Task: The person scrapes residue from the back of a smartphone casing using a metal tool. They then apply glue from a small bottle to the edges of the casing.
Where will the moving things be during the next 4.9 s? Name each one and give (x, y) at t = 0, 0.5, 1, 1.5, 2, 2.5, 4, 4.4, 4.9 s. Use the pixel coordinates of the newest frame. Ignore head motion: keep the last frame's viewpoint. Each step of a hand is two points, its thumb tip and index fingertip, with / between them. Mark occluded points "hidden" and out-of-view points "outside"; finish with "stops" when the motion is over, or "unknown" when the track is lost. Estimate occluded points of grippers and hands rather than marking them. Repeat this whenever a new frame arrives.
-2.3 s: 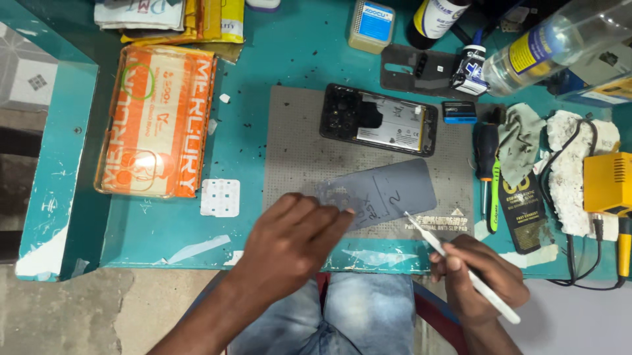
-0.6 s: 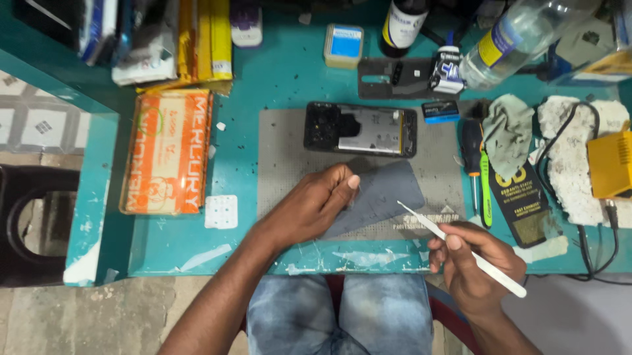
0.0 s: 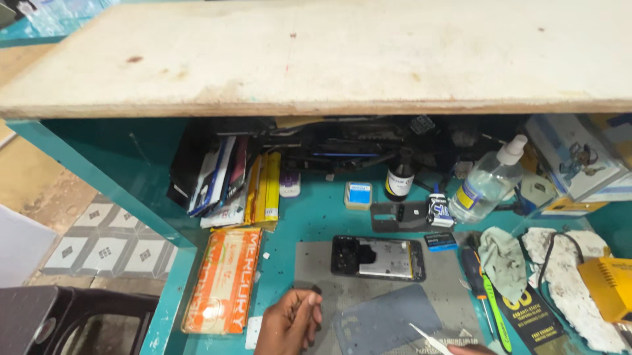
dark gray phone back cover: (388, 321) (388, 321) (388, 321) (388, 321) (380, 311) (365, 320) (351, 321) stops
metal tweezers: hidden hidden (453, 353) (454, 352) (428, 353) outside outside outside outside
left hand: (312, 301)/(317, 305) (322, 326)/(310, 325) (300, 302)/(312, 304) (311, 309)/(317, 290) (358, 353)/(350, 332) (314, 305)/(315, 301) (338, 332)/(318, 293) (338, 333)/(332, 301) (341, 335)/(334, 304)

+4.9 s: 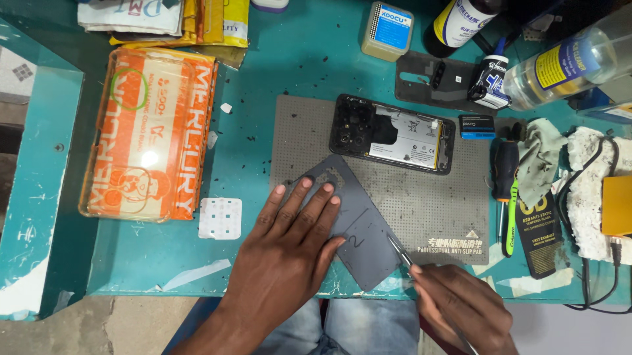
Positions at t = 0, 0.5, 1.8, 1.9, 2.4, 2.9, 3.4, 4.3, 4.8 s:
dark gray phone back cover: (348, 223) (347, 221) (345, 222) (345, 223) (346, 222) (345, 223) (343, 218) (342, 214) (338, 213)
metal tweezers: (434, 299) (431, 297) (419, 286) (418, 285) (442, 286) (444, 282) (451, 310) (452, 319) (445, 317)
right hand: (418, 278)/(419, 261) (413, 274)/(414, 261) (403, 271)/(402, 253) (401, 272)/(399, 254) (422, 266)/(424, 252) (430, 257)/(435, 244) (436, 278)/(438, 267) (436, 290)/(438, 285) (433, 289)/(430, 284)

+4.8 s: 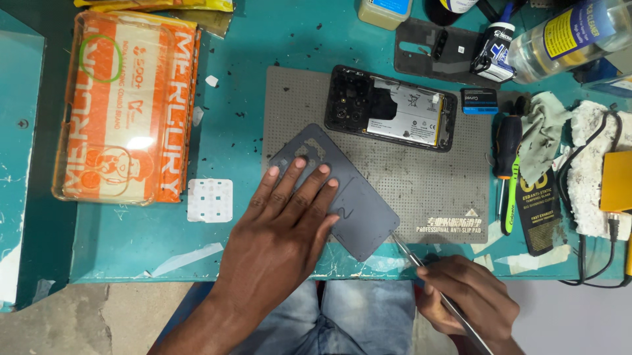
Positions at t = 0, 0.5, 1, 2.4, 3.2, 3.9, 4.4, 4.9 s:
metal tweezers: (443, 297) (440, 295) (443, 294) (444, 296) (445, 298) (453, 287) (454, 287) (461, 280)
right hand: (431, 270)/(428, 265) (423, 269)/(420, 263) (428, 265)/(427, 262) (427, 264)/(426, 261) (421, 269)/(424, 265) (433, 258)/(436, 253) (430, 256)/(431, 251) (438, 252)/(439, 245)

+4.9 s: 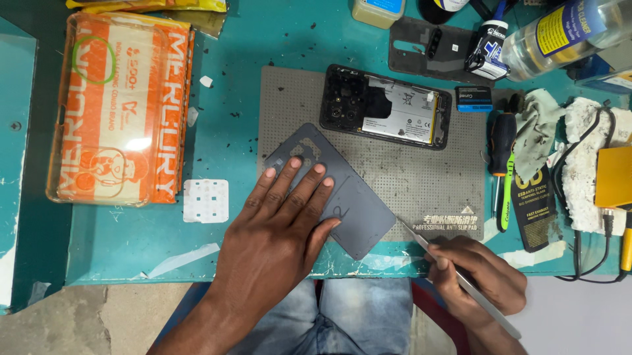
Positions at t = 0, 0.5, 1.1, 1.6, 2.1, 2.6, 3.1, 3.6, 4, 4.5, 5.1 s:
dark gray phone back cover: (331, 191) (331, 192) (331, 192) (330, 192) (330, 192) (330, 192) (330, 196) (334, 195) (333, 197) (332, 193) (323, 171)
metal tweezers: (457, 277) (442, 281) (425, 285) (434, 300) (439, 301) (431, 303) (424, 313) (409, 328) (436, 311) (422, 312) (418, 302)
left hand: (335, 225)/(327, 185) (335, 225)/(326, 186) (335, 226)/(327, 185) (335, 226)/(326, 185) (334, 227)/(326, 186) (334, 226)/(326, 185) (333, 252)/(353, 223) (341, 295)/(357, 276) (298, 227)/(317, 212) (331, 251)/(344, 226) (338, 240)/(338, 202)
right hand: (434, 249)/(435, 242) (424, 250)/(429, 247) (425, 269)/(412, 255) (424, 280)/(422, 269) (428, 283)/(426, 273) (414, 304)/(415, 278) (412, 307)/(414, 301) (392, 333)/(399, 319) (416, 288)/(419, 283) (403, 298)/(400, 289) (398, 276)/(398, 271)

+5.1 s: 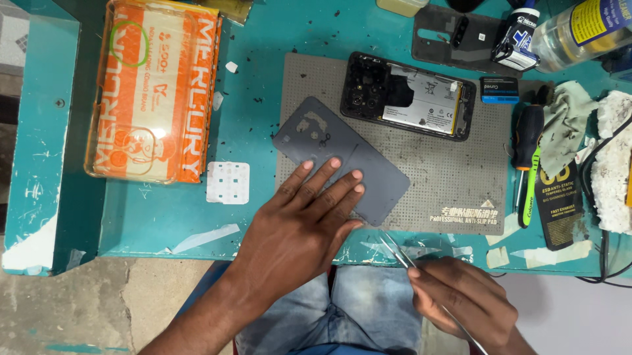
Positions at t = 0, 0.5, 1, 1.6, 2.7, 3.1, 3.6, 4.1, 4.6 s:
metal tweezers: (434, 295) (429, 282) (429, 279) (435, 276) (438, 275) (441, 274) (438, 275) (441, 276) (443, 276)
right hand: (414, 269)/(415, 263) (411, 260)/(410, 253) (410, 262)/(412, 252) (411, 258)/(415, 254) (414, 256)/(417, 250) (417, 257)/(421, 248) (413, 260)/(415, 253) (415, 260)/(418, 251) (417, 258)/(421, 251)

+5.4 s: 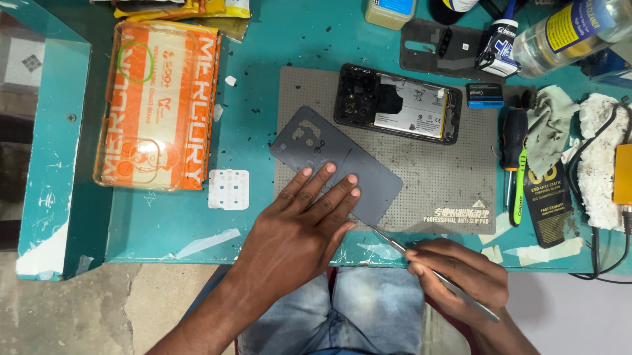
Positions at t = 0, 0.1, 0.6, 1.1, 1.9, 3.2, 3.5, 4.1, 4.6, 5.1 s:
metal tweezers: (436, 274) (434, 275) (427, 277) (434, 273) (420, 270) (459, 256) (454, 205) (411, 178) (402, 174) (405, 170)
left hand: (350, 231)/(354, 193) (350, 231)/(354, 193) (350, 230)/(353, 193) (350, 230)/(353, 193) (345, 228)/(351, 193) (315, 212)/(322, 208) (303, 214)/(319, 183) (303, 215)/(318, 185) (300, 214)/(315, 183) (304, 211)/(317, 182)
right hand: (413, 257)/(414, 249) (410, 257)/(412, 250) (406, 258)/(407, 251) (409, 255)/(412, 246) (396, 254)/(398, 245) (427, 256)/(430, 243) (423, 208)/(420, 196) (391, 188)/(384, 180) (388, 175)/(385, 172) (388, 176)/(387, 173)

